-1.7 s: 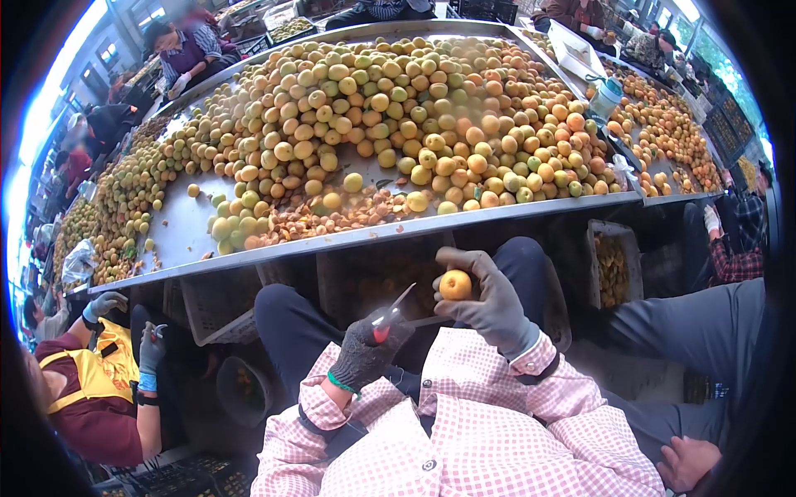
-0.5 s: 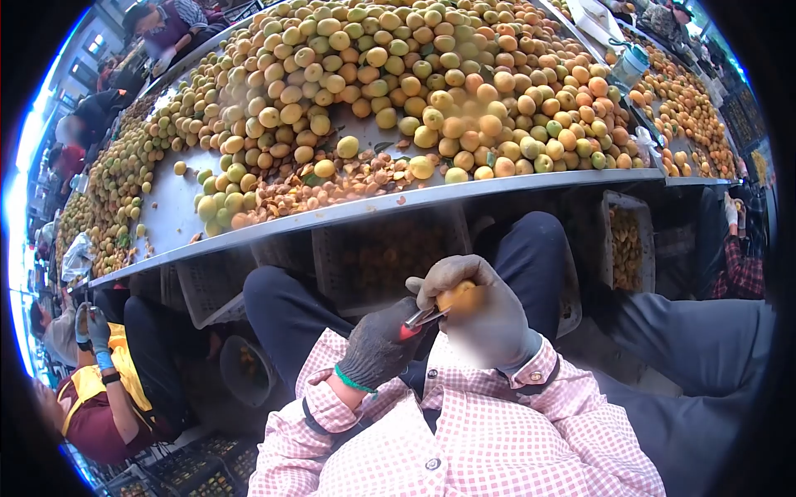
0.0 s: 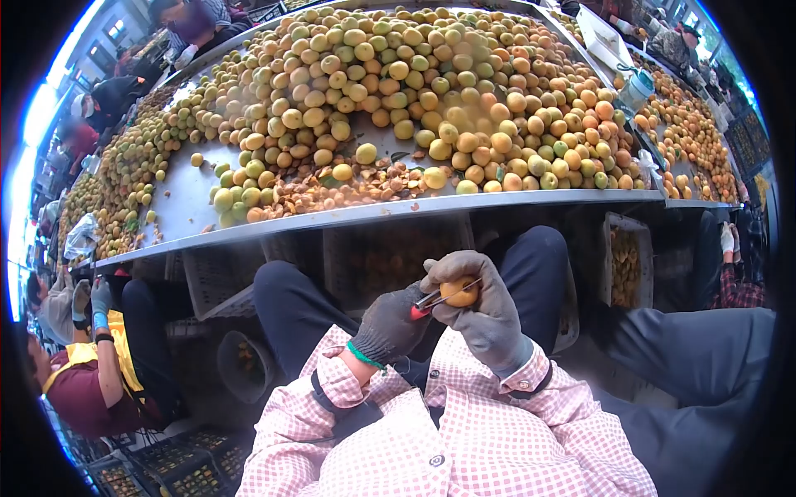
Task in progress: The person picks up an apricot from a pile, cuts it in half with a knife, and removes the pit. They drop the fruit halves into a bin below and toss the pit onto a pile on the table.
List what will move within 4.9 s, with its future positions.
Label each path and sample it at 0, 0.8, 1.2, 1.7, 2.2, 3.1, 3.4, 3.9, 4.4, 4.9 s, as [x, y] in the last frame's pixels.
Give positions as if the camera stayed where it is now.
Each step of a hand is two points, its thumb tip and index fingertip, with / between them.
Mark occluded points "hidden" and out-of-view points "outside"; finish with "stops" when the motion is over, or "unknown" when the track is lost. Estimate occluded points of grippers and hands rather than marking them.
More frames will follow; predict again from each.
curved knife with red handle: [429, 303] [400, 299] [397, 272] [433, 290] [383, 241] [341, 229] [377, 251] [363, 253] [337, 255] [340, 261]
orange apricot: [459, 291] [476, 242] [456, 284] [444, 301] [432, 268] [373, 252] [397, 284] [451, 289] [438, 325] [411, 360]
left hand: [434, 310]/[435, 293] [416, 317]/[411, 304] [429, 296]/[415, 267] [456, 329]/[440, 264] [410, 248]/[433, 238] [344, 238]/[386, 232] [412, 294]/[409, 266] [393, 268]/[394, 277] [371, 264]/[377, 281] [373, 286]/[381, 294]
right hand: [433, 315]/[444, 270] [506, 232]/[467, 217] [467, 255]/[443, 265] [429, 306]/[437, 263] [455, 243]/[435, 260] [423, 250]/[435, 218] [402, 296]/[395, 250] [465, 278]/[440, 273] [438, 328]/[418, 313] [402, 347]/[384, 345]

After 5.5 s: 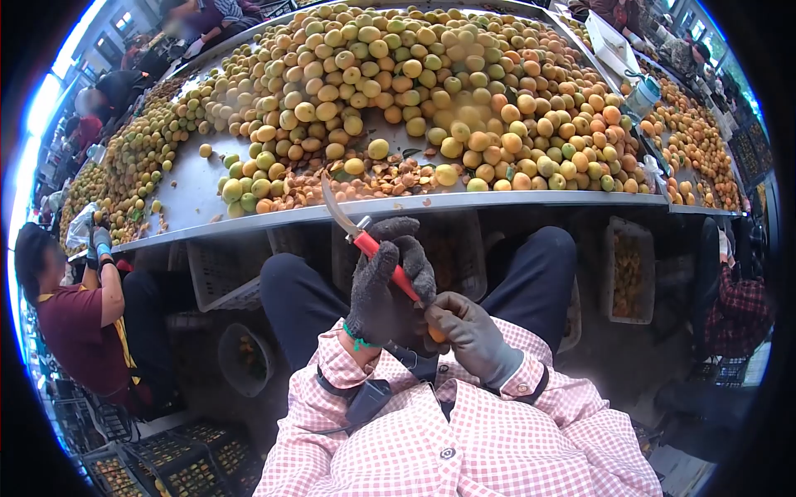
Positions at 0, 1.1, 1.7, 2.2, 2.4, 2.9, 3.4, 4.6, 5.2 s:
curved knife with red handle: [357, 234] [379, 273] [386, 274] [358, 243] [339, 239] [278, 245] [268, 234] [345, 227] [433, 264]
orange apricot: [438, 331] [442, 335] [453, 331] [443, 311] [443, 308] hidden hidden hidden hidden
yellow-green apricot: hidden hidden hidden hidden hidden hidden hidden [382, 194] [460, 269]
left hand: [394, 241]/[419, 226] [419, 287]/[423, 265] [428, 288]/[439, 301] [383, 236]/[407, 239] [360, 224]/[381, 233] [287, 233]/[295, 245] [280, 227]/[294, 231] [354, 219]/[355, 220] [434, 282]/[426, 263]
right hand: [430, 313]/[416, 317] [428, 347]/[417, 326] [430, 340]/[427, 314] [421, 321]/[433, 298] [446, 285]/[426, 297] [444, 243]/[428, 251] [312, 179]/[322, 160] [367, 213]/[368, 178] [438, 290]/[436, 255]

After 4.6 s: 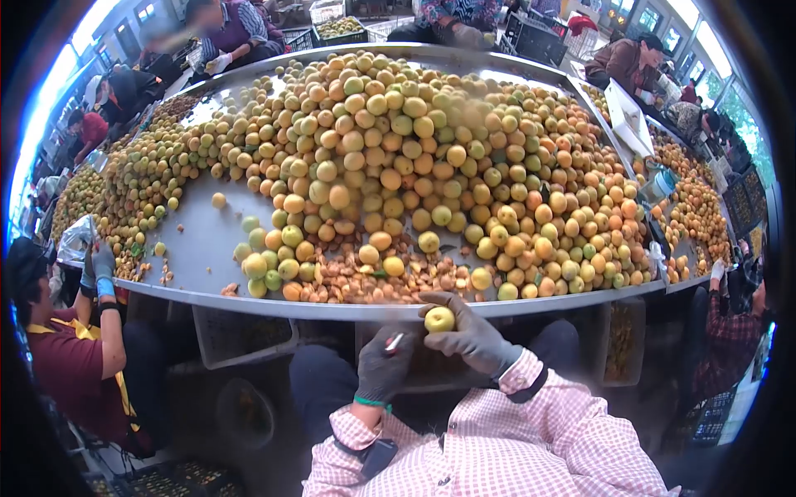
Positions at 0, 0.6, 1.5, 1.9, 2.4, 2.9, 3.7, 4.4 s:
curved knife with red handle: [394, 342] [479, 383] [483, 406] [481, 415] [491, 393] [493, 354] [486, 412] [486, 382]
yellow-green apricot: [439, 321] [505, 393] [511, 409] [508, 411] [511, 393] [549, 358] [547, 403] [532, 381]
left hand: [405, 335]/[404, 334] [479, 398]/[473, 383] [485, 434]/[484, 411] [474, 429]/[479, 412] [491, 415]/[488, 389] [499, 386]/[495, 365] [490, 419]/[492, 406] [484, 389]/[487, 375]
right hand: [426, 341]/[423, 298] [487, 412]/[486, 381] [493, 436]/[495, 402] [492, 432]/[497, 404] [496, 407]/[504, 382] [538, 369]/[546, 339] [530, 425]/[542, 389] [512, 396]/[525, 358]

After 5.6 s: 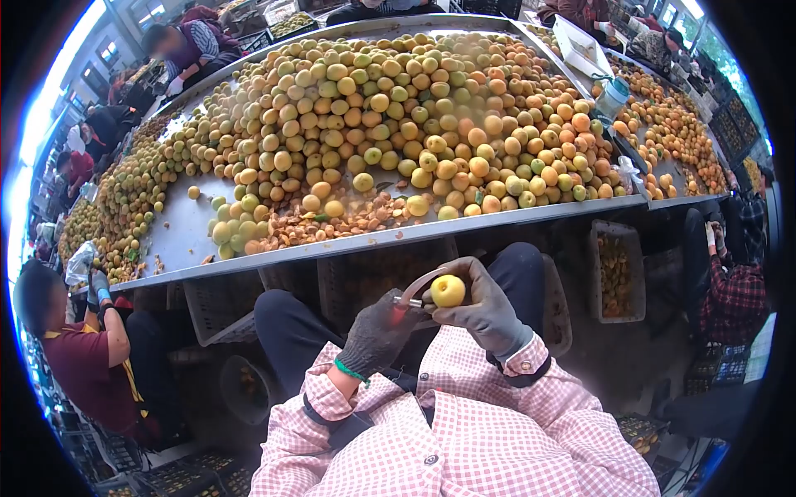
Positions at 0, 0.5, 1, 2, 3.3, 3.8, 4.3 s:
curved knife with red handle: [404, 302] [413, 312] [410, 316] [417, 293] [421, 312] [387, 288] [357, 259]
yellow-green apricot: [448, 291] [454, 296] [452, 297] [445, 272] [426, 323] [419, 305] [435, 271]
left hand: [419, 315]/[411, 304] [417, 323]/[413, 308] [410, 323]/[412, 307] [416, 305]/[413, 292] [441, 344]/[427, 288] [415, 293]/[410, 277] [382, 267]/[382, 261]
right hand: [439, 318]/[441, 265] [431, 322]/[438, 274] [424, 322]/[437, 282] [458, 271]/[427, 256] [409, 325]/[415, 303] [432, 281]/[426, 290] [448, 240]/[428, 256]

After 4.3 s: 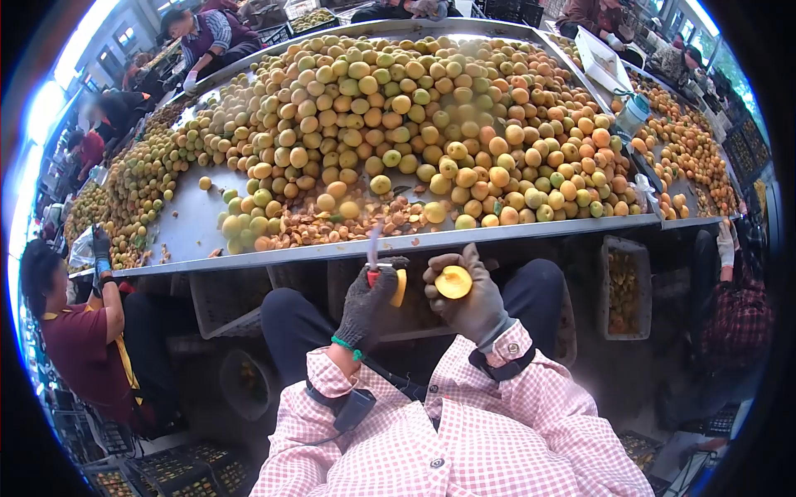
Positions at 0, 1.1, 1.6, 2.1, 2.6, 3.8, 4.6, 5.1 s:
curved knife with red handle: [373, 265] [291, 256] [293, 254] [371, 283] [417, 320] [409, 308] [428, 304] [430, 296]
yellow-green apricot: [453, 282] [363, 180] [365, 212] stops
yellow apricot: [350, 210] [350, 210] [358, 187] [409, 273] [446, 305] [469, 291] [462, 294] [460, 282]
left hand: [399, 275]/[399, 268] [311, 256]/[319, 260] [313, 256]/[319, 259] [384, 294]/[381, 286] [419, 330]/[414, 313] [427, 325]/[424, 305] [418, 313]/[422, 291] [420, 312]/[419, 294]
right hand: [468, 252]/[447, 267] [360, 187]/[353, 172] [356, 195]/[351, 179] [397, 293]/[394, 254] [432, 325]/[432, 279] [446, 312]/[454, 265] [447, 300]/[454, 273] [474, 283]/[452, 259]

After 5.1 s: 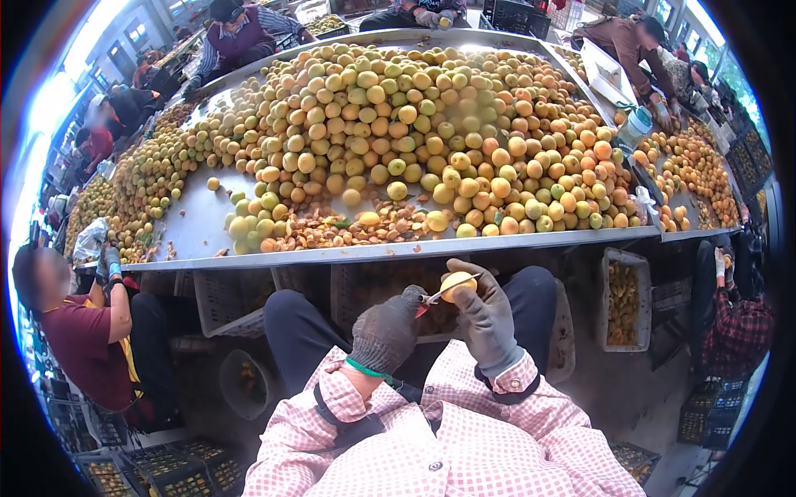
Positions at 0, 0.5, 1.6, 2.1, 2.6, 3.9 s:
curved knife with red handle: [429, 301] [395, 312] [405, 299] [417, 320] [394, 277] [370, 279]
yellow apricot: [458, 287] [472, 285] [435, 311] [449, 319] [456, 293] [427, 353]
left hand: [419, 316]/[419, 298] [406, 320]/[402, 310] [437, 312]/[438, 287] [461, 344]/[453, 299] [409, 273]/[436, 266] [395, 289]/[419, 274]
right hand: [471, 288]/[451, 265] [492, 273]/[470, 267] [461, 282]/[447, 292] [469, 307]/[459, 307] [473, 265]/[446, 279] [415, 332]/[406, 326]

